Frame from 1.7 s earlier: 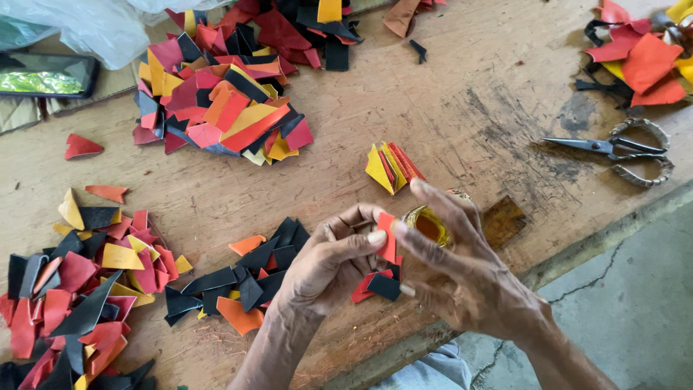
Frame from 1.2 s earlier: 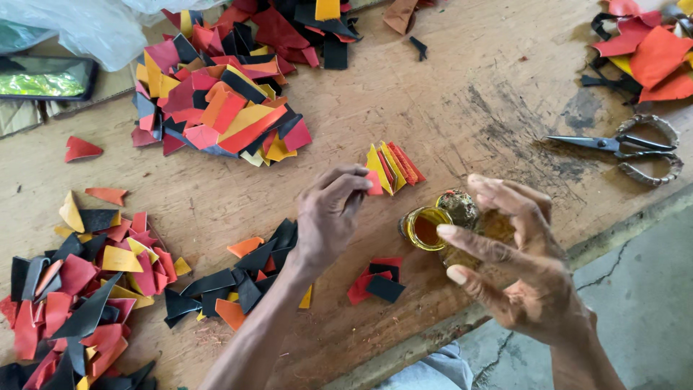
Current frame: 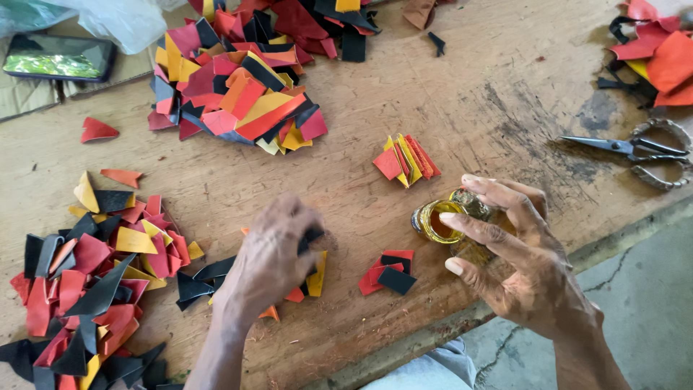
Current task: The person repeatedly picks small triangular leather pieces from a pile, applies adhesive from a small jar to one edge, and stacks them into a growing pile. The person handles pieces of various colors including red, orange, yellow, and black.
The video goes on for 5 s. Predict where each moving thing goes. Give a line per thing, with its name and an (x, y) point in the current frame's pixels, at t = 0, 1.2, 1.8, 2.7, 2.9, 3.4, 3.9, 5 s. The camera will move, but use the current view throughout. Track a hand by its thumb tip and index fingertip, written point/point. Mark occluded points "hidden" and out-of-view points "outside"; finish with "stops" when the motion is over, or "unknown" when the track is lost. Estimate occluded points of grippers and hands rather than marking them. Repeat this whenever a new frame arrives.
yellow leather piece: (317, 275) (390, 248) (388, 230) (387, 224) (396, 233) (395, 225) (389, 218) (400, 161)
left hand: (314, 257)/(314, 232) (382, 233)/(377, 209) (379, 217)/(377, 194) (376, 219)/(387, 203) (388, 226)/(400, 211) (383, 221)/(392, 203) (379, 212)/(387, 197) (382, 187)/(397, 175)
right hand: (448, 267)/(447, 218) (408, 288)/(405, 217) (404, 316)/(390, 286) (443, 276)/(442, 221) (422, 299)/(416, 221) (402, 296)/(399, 224) (405, 302)/(385, 265) (485, 230)/(490, 186)

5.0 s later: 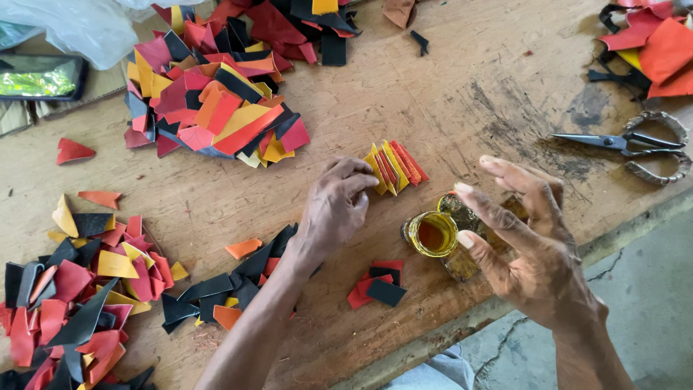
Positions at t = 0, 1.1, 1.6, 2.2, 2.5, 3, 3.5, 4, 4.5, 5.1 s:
black leather piece: hidden (299, 266) (313, 243) (346, 242) (360, 243) (361, 248) (360, 244) (358, 236) (360, 237) (350, 250)
left hand: (361, 194)/(375, 182) (297, 277)/(287, 250) (316, 254)/(316, 233) (337, 241)/(330, 207) (352, 245)/(353, 225) (357, 258)/(355, 229) (354, 254)/(354, 217) (352, 246)/(354, 212) (354, 250)/(356, 218) (350, 253)/(344, 224)
right hand: (461, 239)/(461, 195) (422, 269)/(427, 237) (445, 280)/(446, 247) (410, 293)/(423, 211) (394, 325)/(388, 233) (391, 327)/(385, 232) (384, 317)/(384, 238) (388, 290)/(370, 271) (388, 283)/(371, 272) (456, 250)/(432, 240)

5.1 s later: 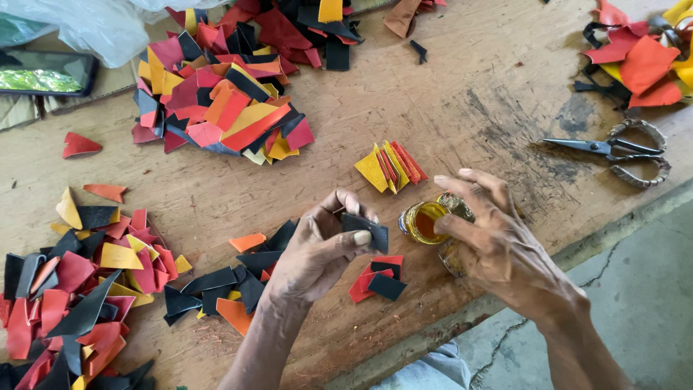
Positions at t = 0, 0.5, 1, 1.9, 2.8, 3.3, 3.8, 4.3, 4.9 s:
black leather piece: (366, 232) (378, 230) (384, 229) (377, 217) (370, 163) (380, 171) (369, 175) stops
long black leather piece: (283, 235) (283, 235) (283, 235) (283, 235) (283, 235) (283, 235) (283, 235) (297, 235) (344, 226)
left hand: (364, 238)/(357, 211) (365, 224)/(361, 207) (375, 225)/(370, 205) (371, 217)/(366, 191) (365, 180)/(369, 166) (371, 190)/(380, 177) (343, 201)/(349, 171) (293, 235)/(288, 218) (341, 232)/(342, 208)
right hand: (462, 239)/(439, 230) (431, 262)/(421, 221) (408, 281)/(399, 224) (409, 267)/(383, 252) (471, 233)/(474, 187) (469, 236)/(469, 188) (459, 241)/(463, 186) (440, 270)/(430, 219) (437, 258)/(430, 220)

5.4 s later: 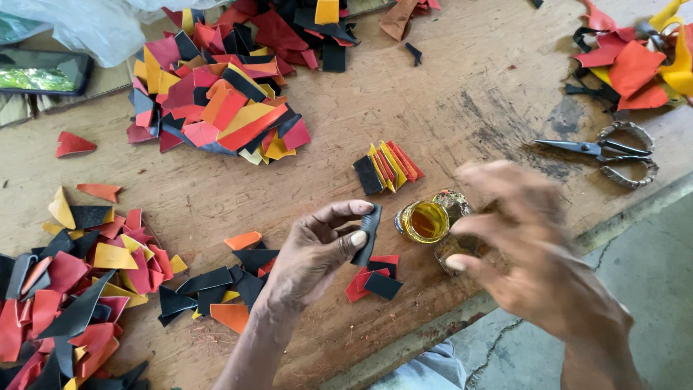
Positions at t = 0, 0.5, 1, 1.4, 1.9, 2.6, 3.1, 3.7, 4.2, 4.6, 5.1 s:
long black leather piece: (367, 234) (374, 242) (373, 233) (374, 228) (372, 221) (381, 238) (353, 219) (362, 225) (369, 231) (379, 241) (372, 233)
left hand: (359, 238)/(366, 210) (365, 245)/(371, 213) (365, 241)/(370, 202) (366, 239)/(371, 198) (365, 230)/(367, 192) (372, 247)/(379, 206) (349, 223)/(352, 194) (357, 225)/(354, 206) (361, 228)/(361, 198) (374, 236)/(377, 204) (366, 229)/(369, 198)
right hand: (451, 268)/(456, 237) (404, 298)/(396, 221) (401, 307)/(387, 261) (399, 289)/(391, 248) (414, 284)/(371, 277) (427, 224)/(406, 196) (439, 264)/(430, 226) (433, 258)/(425, 220) (452, 275)/(449, 241) (408, 295)/(400, 215) (401, 310)/(387, 249)

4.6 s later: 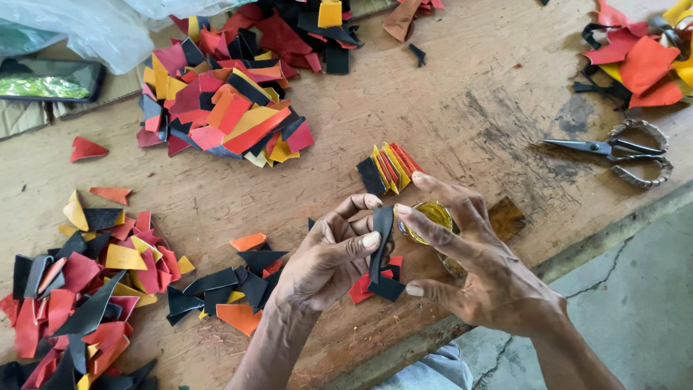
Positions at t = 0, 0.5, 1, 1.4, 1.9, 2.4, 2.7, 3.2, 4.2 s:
long black leather piece: (380, 242) (372, 234) (369, 232) (366, 222) (372, 242) (377, 256) (367, 227) (350, 180) (375, 179)
left hand: (374, 236)/(378, 204) (366, 229)/(370, 198) (365, 228)/(367, 198) (363, 224)/(368, 195) (370, 237)/(381, 209) (375, 250)/(388, 216) (363, 227)/(371, 199) (344, 196)/(345, 186) (367, 208)/(378, 189)
right hand: (409, 296)/(401, 215) (402, 310)/(386, 249) (408, 270)/(391, 239) (412, 270)/(369, 265) (421, 247)/(384, 233) (423, 232)/(403, 200) (415, 268)/(370, 263) (454, 237)/(441, 224) (464, 235)/(454, 207)

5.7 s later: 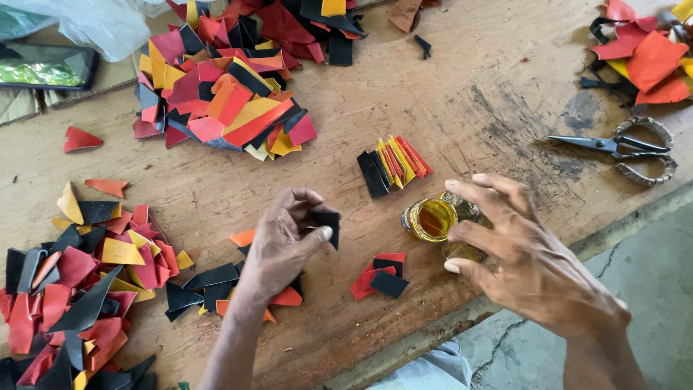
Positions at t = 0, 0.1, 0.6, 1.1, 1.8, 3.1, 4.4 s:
black leather piece: (326, 226) (339, 227) (376, 244) (379, 240) (357, 218) (384, 243) (376, 177)
left hand: (332, 230)/(322, 202) (344, 236)/(336, 205) (369, 250)/(367, 224) (371, 246)/(368, 219) (352, 227)/(351, 210) (377, 244)/(383, 211) (367, 188)/(372, 178)
right hand: (447, 271)/(448, 238) (461, 259)/(470, 224) (407, 301)/(398, 229) (402, 292)/(395, 243) (456, 259)/(447, 230) (410, 304)/(403, 237) (464, 261)/(471, 216)

